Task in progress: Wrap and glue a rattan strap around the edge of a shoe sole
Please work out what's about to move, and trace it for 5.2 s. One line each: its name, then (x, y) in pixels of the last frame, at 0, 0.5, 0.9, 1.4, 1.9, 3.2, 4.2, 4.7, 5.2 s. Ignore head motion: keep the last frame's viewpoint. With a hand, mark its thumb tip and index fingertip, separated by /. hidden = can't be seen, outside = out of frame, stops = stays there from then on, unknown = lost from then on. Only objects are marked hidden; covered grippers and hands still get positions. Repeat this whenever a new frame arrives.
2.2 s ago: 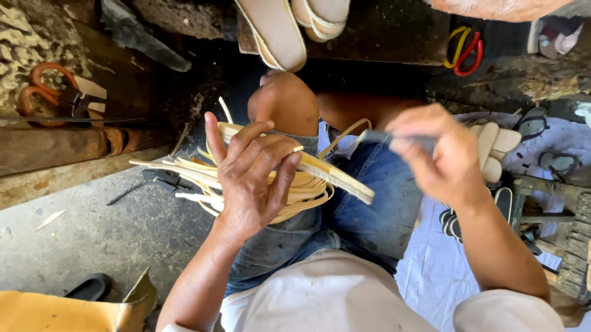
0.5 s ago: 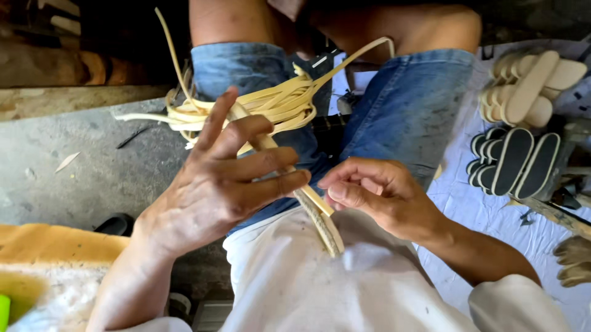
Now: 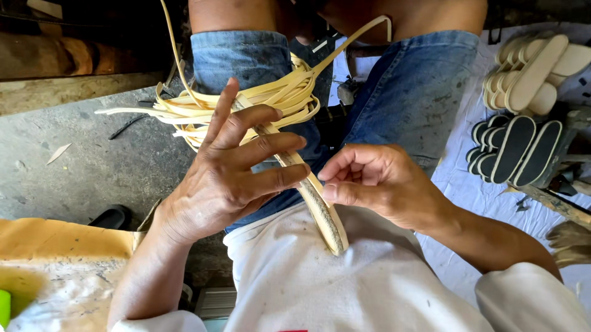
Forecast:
cream shoe sole with rattan edge strap: (291, 168) (292, 166) (296, 165) (297, 167) (299, 166) (301, 168) stops
left hand: (298, 173)/(304, 172) (293, 171)/(304, 175) (293, 167)/(306, 173) (292, 165)/(310, 176) (290, 162)/(312, 175) (309, 179)/(317, 176) (317, 189)/(318, 183) (317, 184)/(322, 183) (313, 184)/(318, 181)

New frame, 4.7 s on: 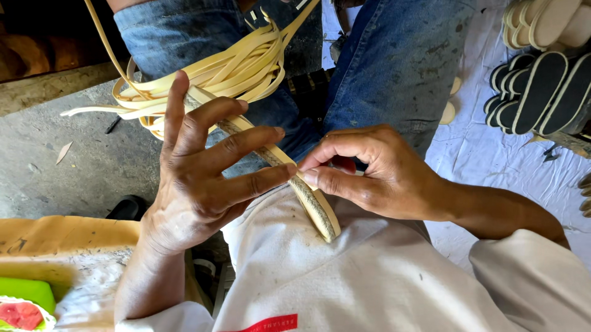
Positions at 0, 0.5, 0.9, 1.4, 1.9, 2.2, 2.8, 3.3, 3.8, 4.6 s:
cream shoe sole with rattan edge strap: (272, 156) (269, 154) (268, 153) (267, 154) (269, 158) (272, 156) (359, 125) (355, 122) stops
left hand: (282, 170)/(290, 168) (279, 170)/(286, 166) (276, 171)/(283, 165) (272, 171)/(283, 166) (278, 170)/(289, 168) (281, 166)/(291, 161) (358, 146)/(355, 133) (348, 142)/(363, 134) (354, 147)/(361, 136) (346, 132)/(337, 118)
right hand: (305, 178)/(301, 175) (302, 175)/(296, 171) (300, 172)/(294, 169) (301, 176)/(293, 167) (302, 184)/(295, 170) (336, 215)/(357, 137) (378, 138)/(379, 118) (374, 140)/(374, 121) (373, 139)/(371, 121) (377, 130)/(382, 118)

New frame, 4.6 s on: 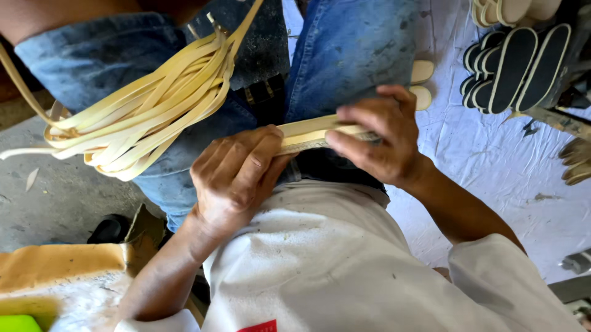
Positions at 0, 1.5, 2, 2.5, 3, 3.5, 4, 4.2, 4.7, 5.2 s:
cream shoe sole with rattan edge strap: (300, 136) (303, 130) (319, 128) (320, 129) (318, 127) (303, 161) (269, 188) (253, 178) (247, 165) (260, 160)
left hand: (293, 149)/(278, 137) (312, 145)/(299, 115) (305, 134)/(312, 129) (312, 131)/(318, 132) (308, 137)/(312, 126) (309, 152)/(313, 151) (267, 160)/(265, 157) (247, 129)/(261, 115) (256, 141)/(234, 97) (259, 149)/(248, 118)
right hand: (330, 141)/(333, 129) (324, 139)/(334, 99) (329, 139)/(334, 110) (331, 144)/(333, 116) (325, 140)/(331, 114) (336, 148)/(330, 119) (307, 154)/(301, 128) (283, 146)/(274, 118) (276, 131)/(242, 92) outside

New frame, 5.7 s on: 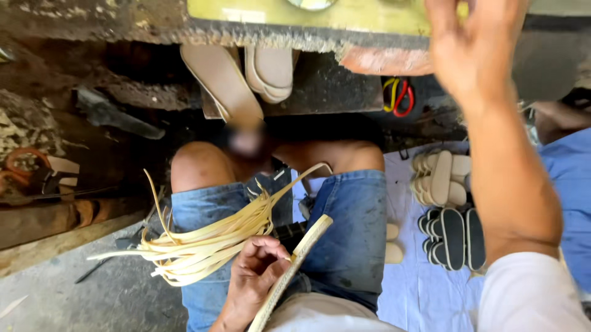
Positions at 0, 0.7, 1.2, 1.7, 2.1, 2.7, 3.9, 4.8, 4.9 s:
cream shoe sole with rattan edge strap: (289, 272) (285, 267) (309, 290) (312, 292) (307, 297) (312, 293) (271, 275) (260, 294) (260, 292)
flat dark gray glue spatula: hidden hidden (339, 206) (359, 266) (345, 274) (361, 176) hidden hidden hidden
left hand: (285, 263)/(276, 246) (278, 256)/(271, 246) (307, 284)/(287, 261) (315, 277)/(296, 264) (311, 277)/(295, 266) (309, 278)/(292, 266) (286, 295)/(267, 254) (275, 308)/(272, 283) (277, 308)/(269, 294)
right hand: (430, 3)/outside (339, 101)/(347, 84) (337, 210)/(343, 199) (366, 270)/(360, 262) (353, 277)/(346, 269) (359, 180)/(366, 170) (317, 309)/(314, 275) (287, 297)/(281, 289) (286, 297)/(280, 284)

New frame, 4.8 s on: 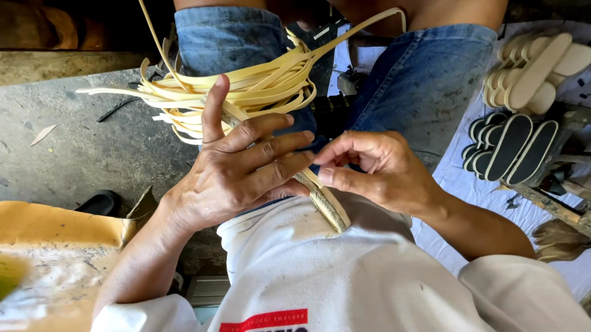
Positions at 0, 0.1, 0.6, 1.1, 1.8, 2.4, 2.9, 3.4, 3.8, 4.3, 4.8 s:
cream shoe sole with rattan edge strap: (288, 166) (288, 164) (293, 164) (292, 162) (302, 164) (388, 150) (383, 150) (377, 150) (376, 145) (371, 149) (371, 150)
left hand: (308, 187)/(307, 156) (310, 187)/(301, 168) (312, 190)/(307, 174) (312, 189)/(306, 174) (321, 185)/(309, 161) (385, 168)/(377, 158) (383, 166)/(377, 145) (378, 163)/(367, 135) (375, 162)/(376, 148) (374, 162)/(360, 130) (375, 165)/(364, 138)
right hand: (321, 176)/(315, 165) (321, 176)/(314, 159) (318, 179)/(318, 154) (318, 178)/(319, 157) (361, 209)/(371, 148) (403, 166)/(411, 145) (390, 174)/(398, 138) (390, 163)/(395, 138) (396, 157)/(397, 137) (395, 158)/(395, 150) (398, 154)/(388, 151)

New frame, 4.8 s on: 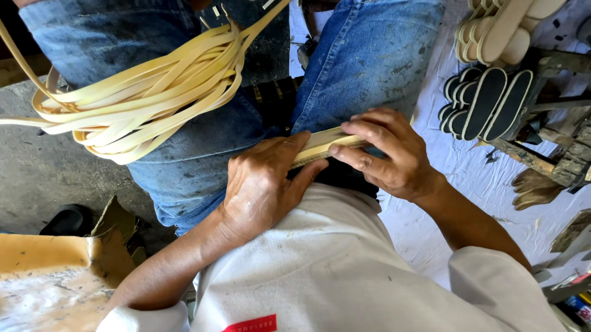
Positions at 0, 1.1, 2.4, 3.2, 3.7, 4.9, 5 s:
cream shoe sole with rattan edge strap: (316, 147) (324, 146) (545, 132) (359, 127) (339, 125) (348, 129) (337, 129)
left hand: (323, 164)/(308, 134) (333, 164)/(321, 127) (546, 155)/(590, 109) (315, 143)/(344, 112) (300, 161)/(303, 141) (294, 187)/(294, 149) (273, 173)/(278, 142)
right hand: (344, 150)/(334, 147) (347, 144)/(337, 137) (554, 165)/(541, 87) (351, 146)/(333, 135) (308, 138)/(298, 135) (331, 166)/(319, 138) (309, 154)/(300, 143)

